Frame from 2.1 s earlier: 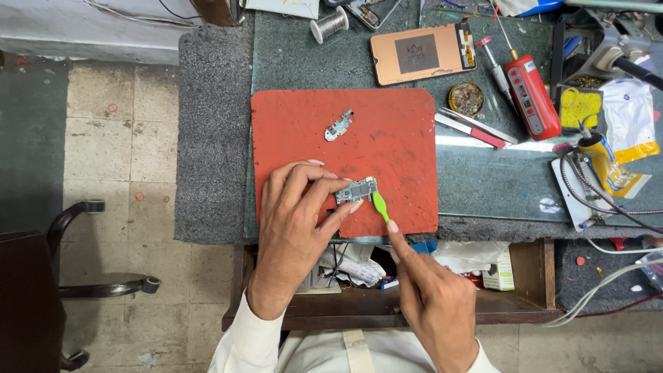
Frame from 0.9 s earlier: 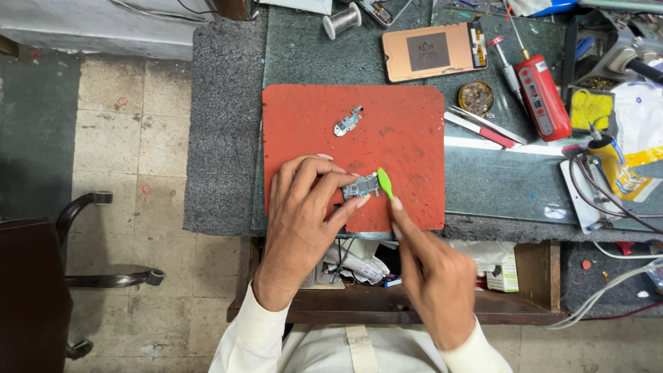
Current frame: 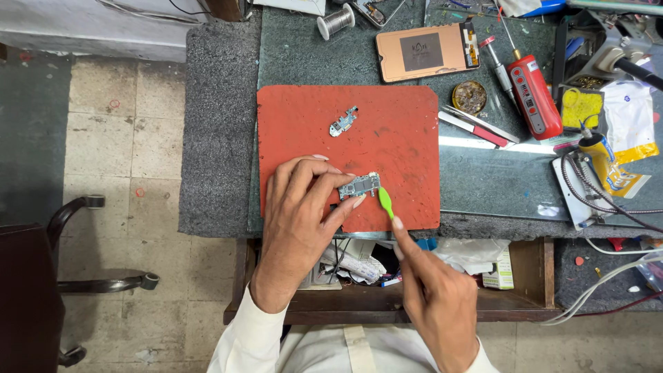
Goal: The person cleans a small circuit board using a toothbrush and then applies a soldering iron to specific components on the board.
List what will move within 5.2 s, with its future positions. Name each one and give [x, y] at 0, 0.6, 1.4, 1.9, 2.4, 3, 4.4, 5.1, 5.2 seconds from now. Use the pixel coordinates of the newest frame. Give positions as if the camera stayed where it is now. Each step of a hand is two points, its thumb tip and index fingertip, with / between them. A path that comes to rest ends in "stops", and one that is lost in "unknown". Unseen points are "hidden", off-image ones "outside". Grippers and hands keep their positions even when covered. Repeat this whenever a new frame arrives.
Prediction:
green toothbrush: [391, 212] [390, 215] [374, 181] [376, 190] [379, 204] [380, 197] [375, 191] [381, 215] [383, 217]
right hand: [404, 256]/[398, 217] [403, 258]/[396, 220] [389, 223]/[380, 189] [393, 233]/[384, 198] [394, 248]/[386, 209] [396, 241]/[386, 204] [390, 237]/[383, 202] [398, 264]/[389, 223] [399, 264]/[389, 223]

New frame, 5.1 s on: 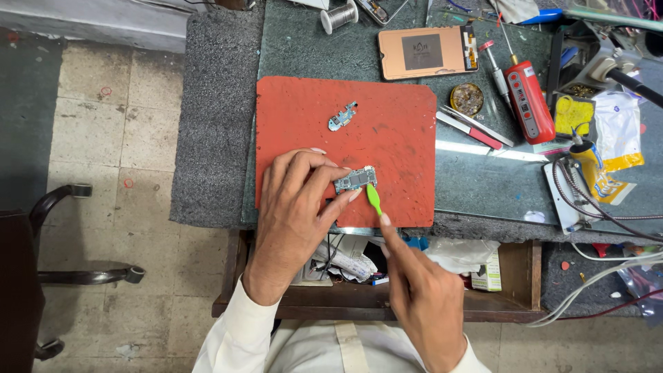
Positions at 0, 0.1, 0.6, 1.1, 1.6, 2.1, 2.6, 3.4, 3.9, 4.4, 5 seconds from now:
green toothbrush: [378, 209] [380, 211] [377, 214] [376, 200] [372, 181] [372, 171] [374, 174] [373, 196] [395, 216] [405, 233] [407, 234]
left hand: [355, 195]/[343, 173] [355, 195]/[345, 174] [354, 196]/[343, 174] [352, 197]/[344, 172] [352, 195]/[341, 173] [352, 195]/[341, 175] [354, 197]/[341, 176] [351, 196]/[342, 173] [335, 186]/[344, 148] [353, 203]/[349, 156] [352, 190]/[356, 153]
right hand: [394, 257]/[386, 216] [394, 257]/[386, 217] [392, 261]/[384, 218] [391, 248]/[384, 207] [385, 224]/[379, 190] [387, 214]/[381, 181] [389, 216]/[381, 184] [391, 241]/[380, 202] [409, 240]/[408, 209] [417, 243]/[383, 225] [409, 249]/[401, 225]

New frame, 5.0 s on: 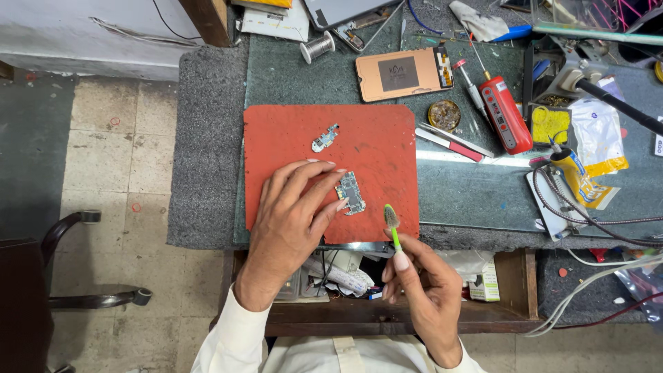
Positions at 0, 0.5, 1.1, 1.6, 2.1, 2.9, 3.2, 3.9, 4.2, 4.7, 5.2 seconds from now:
green toothbrush: [398, 246] [402, 245] [370, 211] [365, 208] [348, 178] [345, 173] [359, 209] [348, 184] [350, 192] [346, 180] [339, 175]
rectangular circuit board: [350, 193] [349, 192] [347, 192] [347, 191] [345, 194] [340, 189] [345, 190] [342, 190] [343, 191] [341, 191] [336, 192]
left hand: [341, 205]/[342, 170] [340, 202]/[341, 171] [339, 202]/[338, 171] [339, 203]/[336, 171] [338, 203]/[337, 172] [336, 201]/[334, 170] [338, 202]/[335, 170] [338, 203]/[332, 174] [337, 204]/[332, 175] [335, 201]/[329, 177] [329, 198]/[325, 175]
right hand: [401, 260]/[392, 237] [401, 255]/[401, 229] [382, 246]/[378, 206] [386, 249]/[374, 207] [366, 219]/[355, 181] [364, 217]/[349, 178] [380, 257]/[364, 214] [365, 227]/[353, 190] [367, 236]/[354, 196] [364, 226]/[352, 184] [354, 221]/[345, 183]

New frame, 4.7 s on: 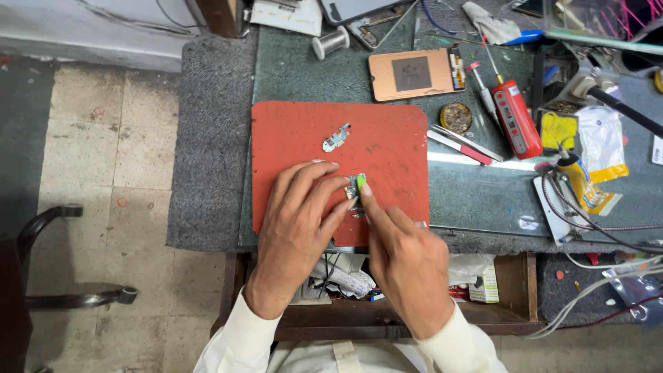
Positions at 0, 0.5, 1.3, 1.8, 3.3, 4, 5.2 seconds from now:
green toothbrush: [362, 183] [353, 177] [355, 187] [358, 191] hidden [392, 240] [392, 240]
left hand: [347, 204]/[343, 179] [342, 201]/[339, 177] [333, 196]/[338, 180] [335, 198]/[339, 182] [346, 210]/[357, 177] [354, 214]/[361, 183] [359, 219]/[358, 187]
right hand: [376, 230]/[366, 187] [365, 225]/[358, 185] [366, 231]/[359, 194] [365, 230]/[360, 195] [361, 223]/[359, 192] outside [410, 171]/[413, 145]

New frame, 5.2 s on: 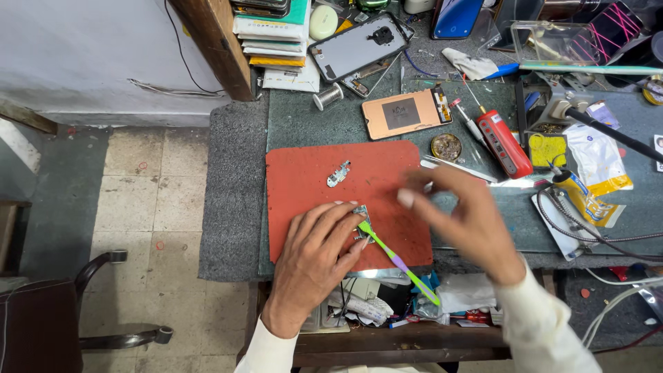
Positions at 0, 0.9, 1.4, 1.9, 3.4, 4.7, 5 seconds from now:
green toothbrush: [399, 262] [404, 251] [402, 260] [391, 263] [391, 259] [369, 237] [393, 264]
rectangular circuit board: [363, 223] [360, 233] stops
left hand: [363, 246]/[360, 216] [365, 253]/[359, 211] [367, 254]/[355, 205] [372, 259]/[351, 203] [355, 241]/[359, 208] stops
right hand: [405, 199]/[406, 176] [403, 256]/[406, 244] [403, 270]/[403, 248] [399, 281]/[394, 253] [408, 291]/[398, 259] [391, 264]/[381, 237] [410, 289]/[401, 262]

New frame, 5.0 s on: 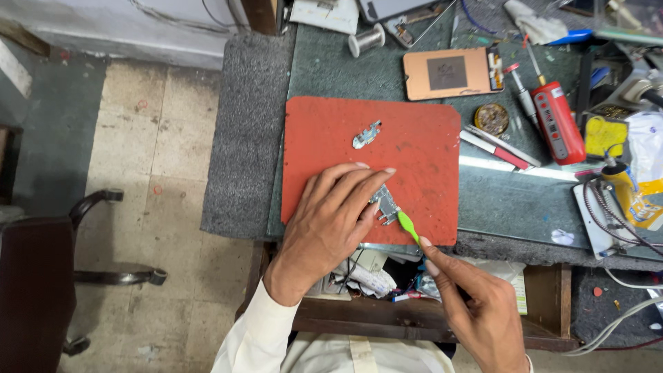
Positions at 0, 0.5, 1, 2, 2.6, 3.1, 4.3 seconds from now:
green toothbrush: [415, 237] [406, 229] [398, 220] [423, 237] [395, 214] [395, 215] [389, 192]
rectangular circuit board: [384, 204] [382, 206] [380, 205] [382, 209] [373, 202] [374, 201] [371, 196]
left hand: [374, 211]/[387, 170] [375, 210]/[387, 170] [375, 210]/[387, 172] [375, 223]/[383, 187] [373, 219]/[371, 194] [372, 217]/[373, 191] [367, 212]/[363, 185]
right hand: [430, 266]/[424, 236] [425, 263]/[418, 230] [417, 259]/[410, 226] [435, 277]/[434, 238] [414, 256]/[402, 217] [412, 255]/[401, 218] [405, 234]/[400, 203]

